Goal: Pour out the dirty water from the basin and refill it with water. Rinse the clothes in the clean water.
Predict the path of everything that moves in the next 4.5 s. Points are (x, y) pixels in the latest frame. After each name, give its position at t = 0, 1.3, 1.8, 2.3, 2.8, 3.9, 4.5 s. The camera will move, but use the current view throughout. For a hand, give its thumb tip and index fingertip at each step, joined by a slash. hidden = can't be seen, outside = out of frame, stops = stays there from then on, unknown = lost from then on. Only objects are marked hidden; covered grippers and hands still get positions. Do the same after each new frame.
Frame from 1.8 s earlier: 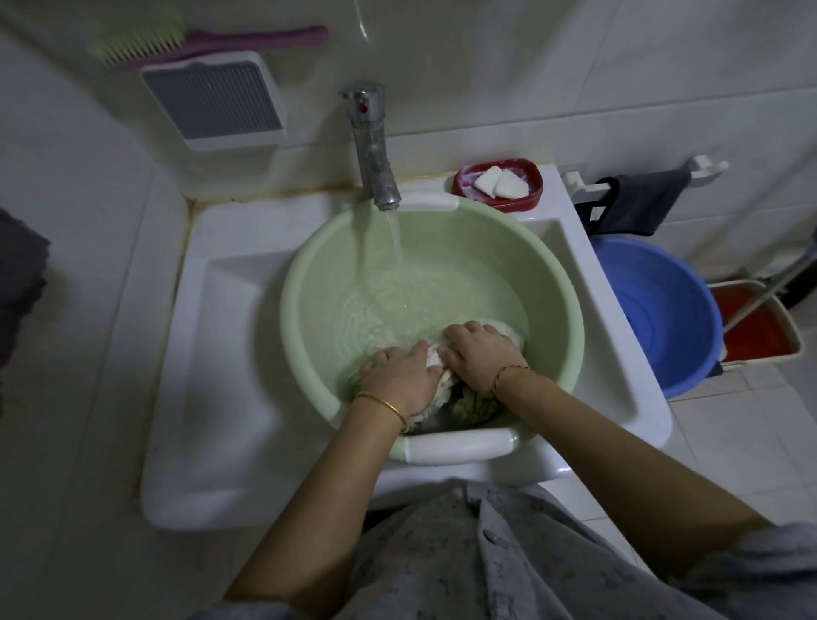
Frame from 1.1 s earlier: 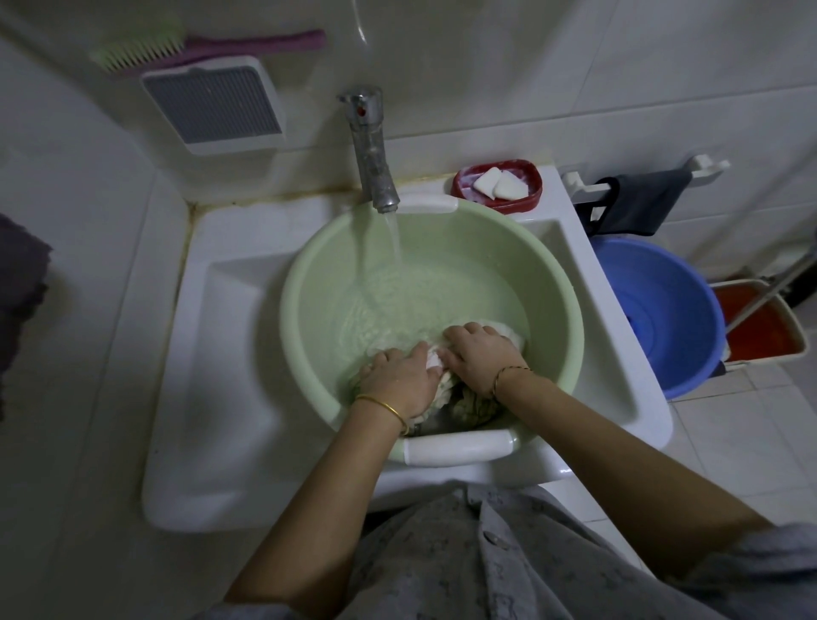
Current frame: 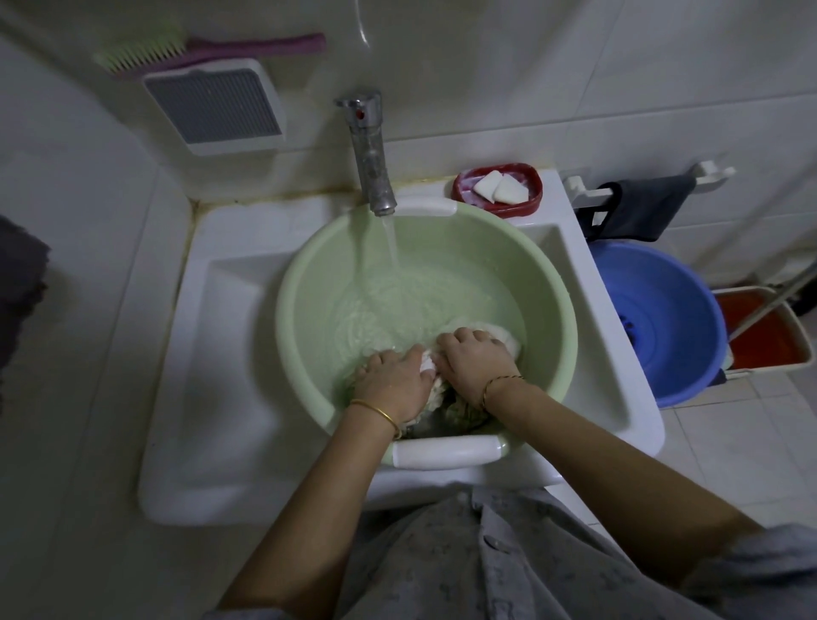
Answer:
left hand: (428, 365)/(417, 343) (429, 365)/(417, 343) (429, 364)/(419, 343) (429, 364)/(417, 341) (429, 364)/(417, 342) (407, 351)/(397, 351) (392, 301)/(392, 272)
right hand: (435, 352)/(445, 344) (435, 351)/(444, 346) (435, 351)/(445, 345) (435, 351)/(445, 346) (436, 349)/(445, 345) (437, 350)/(444, 342) (445, 328)/(440, 312)

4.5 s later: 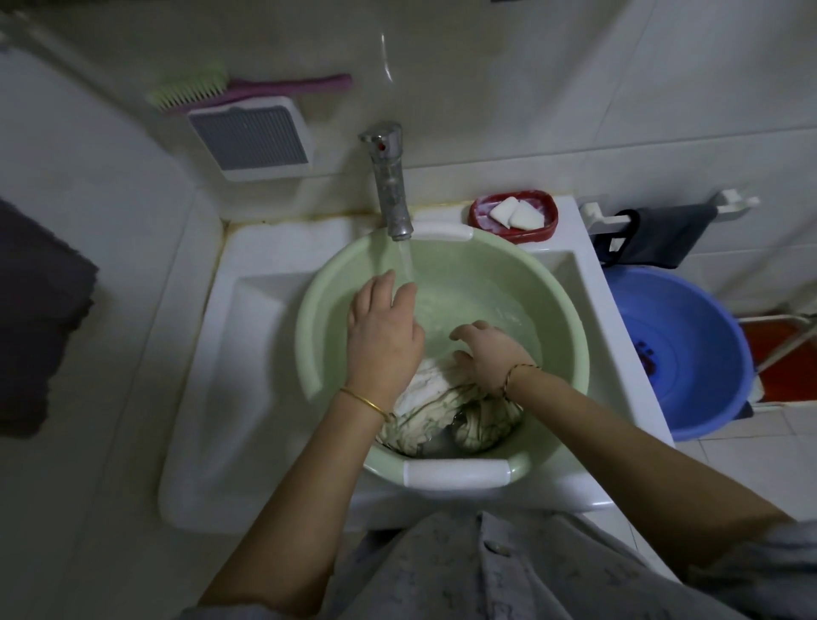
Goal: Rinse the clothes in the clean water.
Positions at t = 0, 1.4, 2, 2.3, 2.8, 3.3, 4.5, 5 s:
chrome faucet lever: (380, 136) (376, 155) stops
white garment: (433, 381) (424, 380) (435, 355) (433, 342) (430, 327) (437, 338) (428, 327) (419, 347)
cream garment with dark stripes: (444, 417) (444, 417) (443, 411) (444, 397) (448, 373) (439, 382) stops
left hand: (405, 322)/(407, 294) (393, 240)/(399, 196) (429, 361)/(409, 335) (419, 340)/(405, 332) (424, 309)/(440, 306) (421, 339)/(411, 317) (424, 326)/(403, 300) (408, 313)/(409, 323)
right hand: (457, 349)/(452, 333) (475, 331)/(460, 318) (437, 349)/(442, 311) (443, 321)/(451, 309) (425, 294)/(433, 308) (442, 343)/(457, 299) (425, 325)/(439, 284) (433, 316)/(429, 317)

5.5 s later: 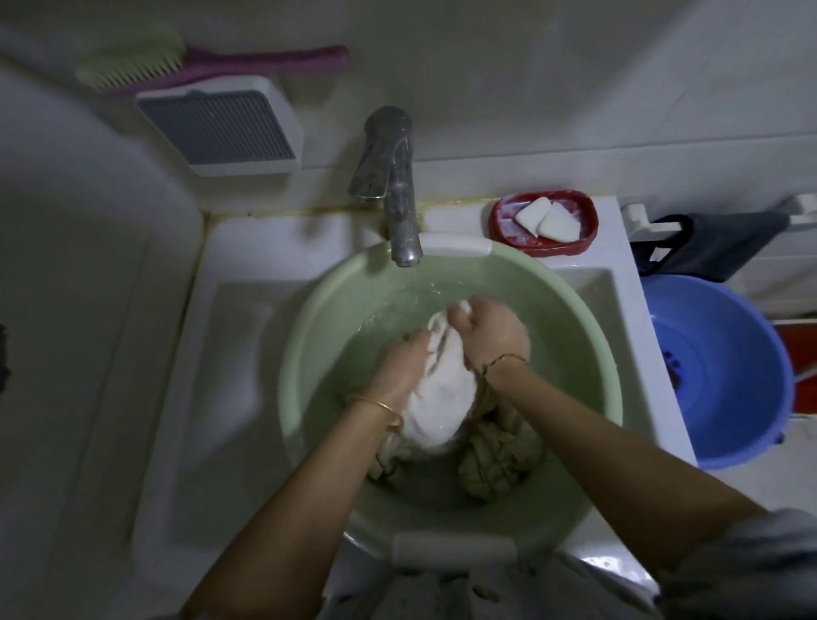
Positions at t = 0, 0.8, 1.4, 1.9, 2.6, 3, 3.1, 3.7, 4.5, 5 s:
white garment: (442, 384) (441, 371) (430, 345) (440, 359) (450, 356) (445, 349) (461, 338) (443, 351) (411, 352) (430, 382)
left hand: (428, 333)/(438, 348) (433, 376)/(412, 307) (392, 338)/(377, 313) (404, 348)/(387, 324) (404, 338)/(418, 320) (424, 320)/(433, 287) (409, 328)/(418, 285) (411, 326)/(402, 319) (397, 306)/(421, 320) (405, 356)/(370, 305)
right hand: (454, 301)/(464, 317) (455, 368)/(444, 331) (483, 362)/(493, 338) (477, 333)/(485, 310) (472, 320)/(474, 313) (432, 320)/(436, 316) (443, 290)/(442, 293) (485, 282)/(483, 298) (392, 328)/(402, 340) (464, 340)/(459, 296)

